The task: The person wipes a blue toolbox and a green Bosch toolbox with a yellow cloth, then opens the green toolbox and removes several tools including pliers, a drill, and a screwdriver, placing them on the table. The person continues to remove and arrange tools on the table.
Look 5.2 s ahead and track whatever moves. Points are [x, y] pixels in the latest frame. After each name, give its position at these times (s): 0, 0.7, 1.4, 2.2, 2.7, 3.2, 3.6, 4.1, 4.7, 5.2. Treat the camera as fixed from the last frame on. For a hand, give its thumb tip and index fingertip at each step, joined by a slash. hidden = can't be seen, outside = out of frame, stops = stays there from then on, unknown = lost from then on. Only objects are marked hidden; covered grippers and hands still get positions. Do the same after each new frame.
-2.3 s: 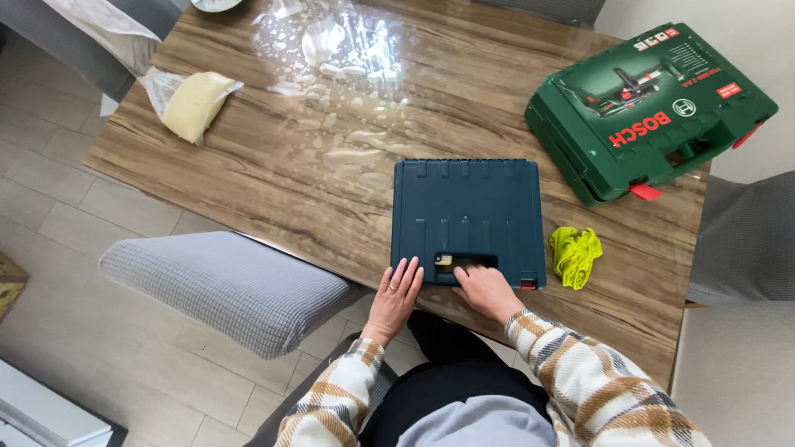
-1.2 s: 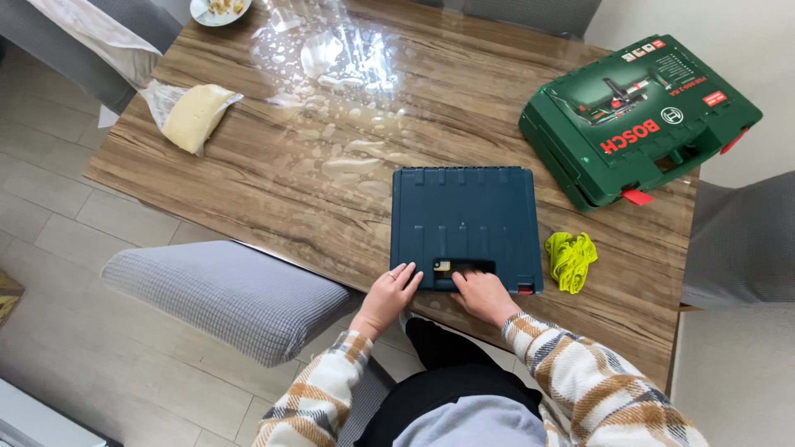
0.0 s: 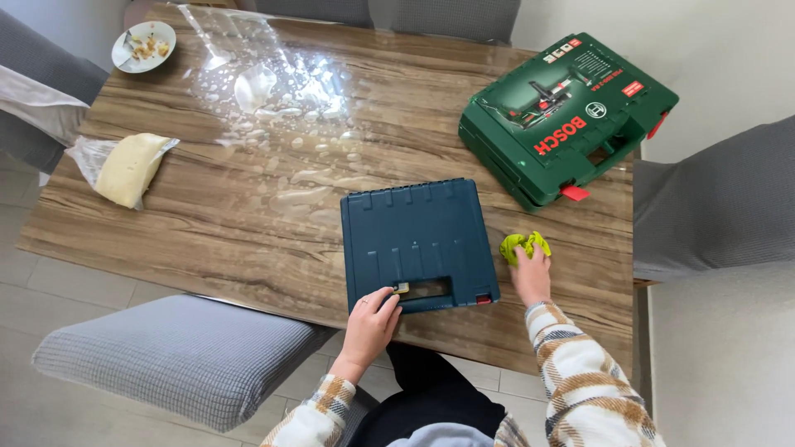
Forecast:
dark blue toolbox: [417, 245] [420, 258] [419, 255] [424, 254] [425, 263] [423, 266] [432, 269] [351, 256] [257, 245] [228, 243]
yellow cloth: [524, 246] [459, 246] [406, 199] [344, 269] [376, 262] [473, 251] [500, 269] [411, 266] [313, 255] [279, 260]
left hand: [400, 307]/[397, 295] [376, 279]/[356, 262] [365, 276]/[348, 259] [336, 278]/[326, 268] [350, 287]/[343, 275] [359, 293]/[355, 291] [357, 278]/[349, 277] [290, 260]/[279, 265] [235, 268]/[234, 270] [243, 286]/[237, 289]
right hand: [511, 267]/[516, 248] [452, 269]/[464, 241] [404, 212]/[401, 192] [351, 299]/[343, 292] [381, 279]/[374, 266] [471, 267]/[472, 250] [484, 272]/[501, 254] [399, 268]/[420, 247] [304, 259]/[330, 232] [271, 267]/[299, 244]

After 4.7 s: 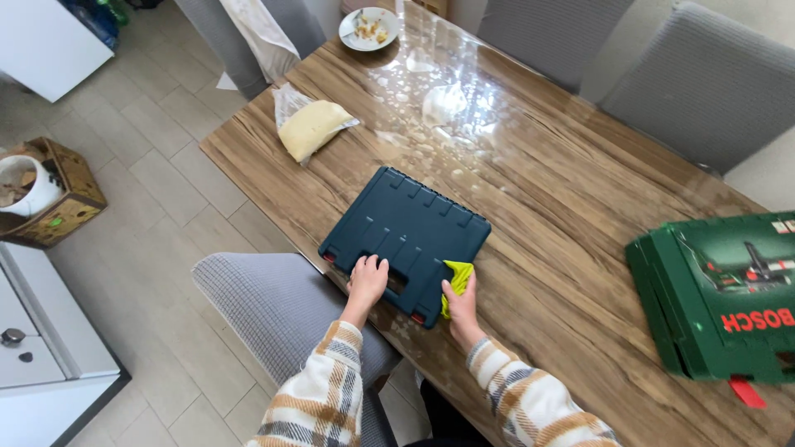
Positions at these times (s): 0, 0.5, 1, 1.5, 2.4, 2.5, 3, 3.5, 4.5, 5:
dark blue toolbox: [405, 243] [378, 227] stops
yellow cloth: [457, 282] [420, 268] [431, 279] [563, 360] [687, 403] [687, 401] [674, 389] [581, 374] [483, 391] outside
green Bosch toolbox: [720, 296] [720, 296] [720, 296] [720, 296] [720, 296] [720, 296] [752, 299] [696, 328] [618, 361] [584, 361]
left hand: [385, 258]/[376, 255] [376, 273]/[365, 269] [376, 277]/[362, 273] [487, 331]/[487, 329] [586, 418]/[587, 414] [585, 418]/[586, 414] [584, 415]/[583, 412] [583, 391]/[577, 388] [542, 358]/[535, 350] [504, 351]/[499, 343]
right hand: [443, 279]/[474, 265] [407, 269]/[437, 260] [421, 278]/[439, 269] [561, 353]/[567, 347] [684, 408]/[713, 389] [685, 409]/[710, 384] [675, 395]/[695, 380] [579, 384]/[598, 363] [477, 404]/[495, 378] outside/[490, 427]

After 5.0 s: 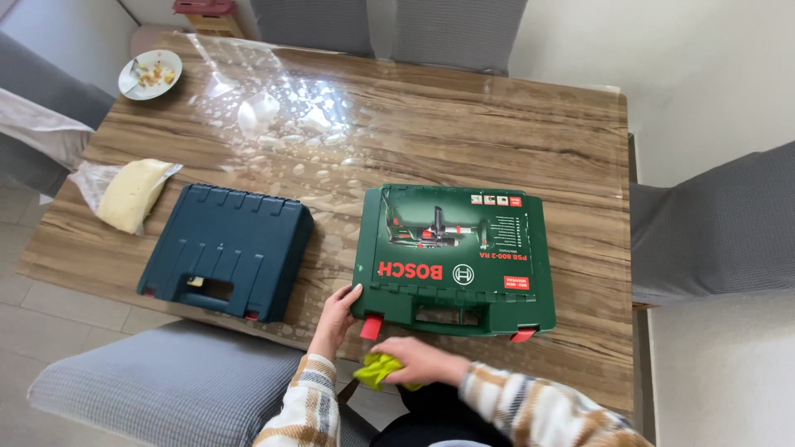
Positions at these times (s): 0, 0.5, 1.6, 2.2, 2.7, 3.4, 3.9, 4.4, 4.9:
yellow cloth: [378, 370] [385, 272] [371, 200] [363, 271] [379, 239] [438, 205] [485, 198] [494, 218] [427, 241]
right hand: [382, 382]/[370, 352] [383, 299]/[383, 263] [367, 212]/[363, 196] [362, 291]/[352, 268] [382, 243]/[376, 222] [441, 208]/[445, 187] [491, 200]/[502, 181] [491, 233]/[497, 213] [420, 258]/[424, 238]

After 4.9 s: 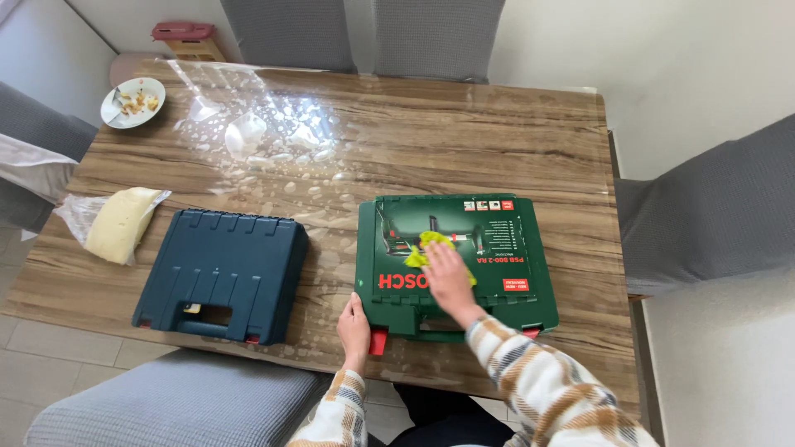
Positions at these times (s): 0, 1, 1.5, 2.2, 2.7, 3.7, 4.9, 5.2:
yellow cloth: [429, 250] [385, 314] [424, 295] [485, 315] [519, 321] [520, 217] [550, 340] [558, 346]
left hand: [354, 294]/[359, 294] [335, 295]/[357, 297] [352, 294]/[356, 300] [352, 296]/[353, 308] [353, 296]/[354, 304] [355, 301]/[357, 309] [350, 299]/[353, 307] [346, 298]/[348, 306]
right hand: [422, 267]/[425, 247] [385, 337]/[375, 321] [428, 310]/[410, 295] [502, 330]/[479, 317] [537, 333]/[516, 315] [529, 222]/[520, 201] [564, 343]/[547, 323] [567, 336]/[557, 315]

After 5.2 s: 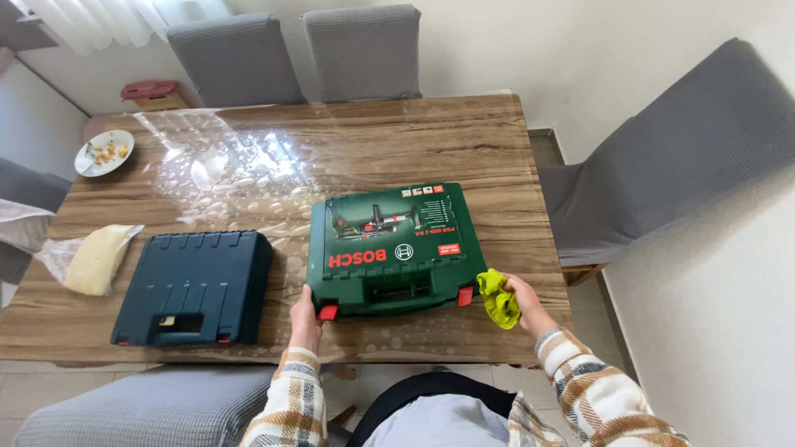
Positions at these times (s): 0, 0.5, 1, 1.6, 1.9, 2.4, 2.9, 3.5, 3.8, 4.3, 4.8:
yellow cloth: [498, 298] [509, 267] [500, 208] [327, 194] [338, 182] [405, 158] [396, 121] [380, 91] [378, 84] [384, 91] [397, 65]
green Bosch toolbox: [394, 250] [398, 250] [394, 246] [389, 243] [385, 233] [388, 220] [387, 207] [381, 202] stops
left hand: [307, 283]/[312, 294] [293, 260]/[299, 264] [292, 221]/[279, 212] [287, 196]/[278, 185] [279, 186]/[270, 172] [275, 168]/[267, 158] [293, 201]/[292, 202] [318, 260]/[309, 257] [312, 273]/[306, 259] [305, 285]/[303, 251] [306, 285]/[304, 253]
right hand: [503, 287]/[495, 273] [513, 255]/[503, 241] [506, 198]/[510, 184] [311, 209]/[298, 203] [332, 193]/[318, 187] [404, 161]/[388, 148] [397, 113]/[384, 102] [388, 84]/[373, 69] [382, 77]/[372, 64] [389, 91]/[378, 69] [400, 53]/[400, 35]

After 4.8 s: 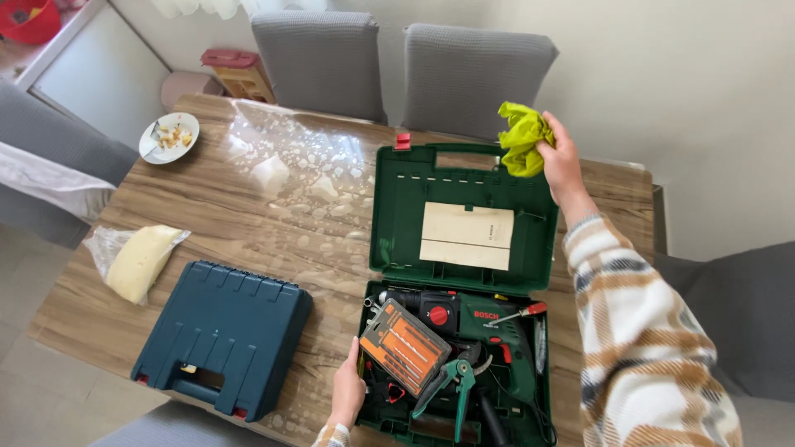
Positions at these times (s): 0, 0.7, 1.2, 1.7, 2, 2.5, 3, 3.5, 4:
yellow cloth: [523, 139] [588, 370] [563, 416] [586, 438] stops
green-handled pruning shears: [456, 379] [456, 379] [456, 379] [456, 379] [462, 375] [458, 378] [401, 371] [311, 346] [314, 362]
left hand: [349, 383]/[354, 336] [366, 369]/[367, 346] [411, 401]/[418, 388] [416, 414]/[420, 401] [421, 421]/[422, 401] [427, 418]/[424, 398] [380, 402]/[384, 385] [295, 363]/[295, 351] [299, 380]/[299, 367]
right hand: [538, 139]/[544, 113] [606, 386]/[619, 360] [560, 443]/[581, 416] [473, 415]/[479, 393] [458, 418]/[476, 404] [460, 414]/[471, 406] [402, 419]/[412, 404] [403, 398]/[405, 385] [425, 380]/[442, 364]

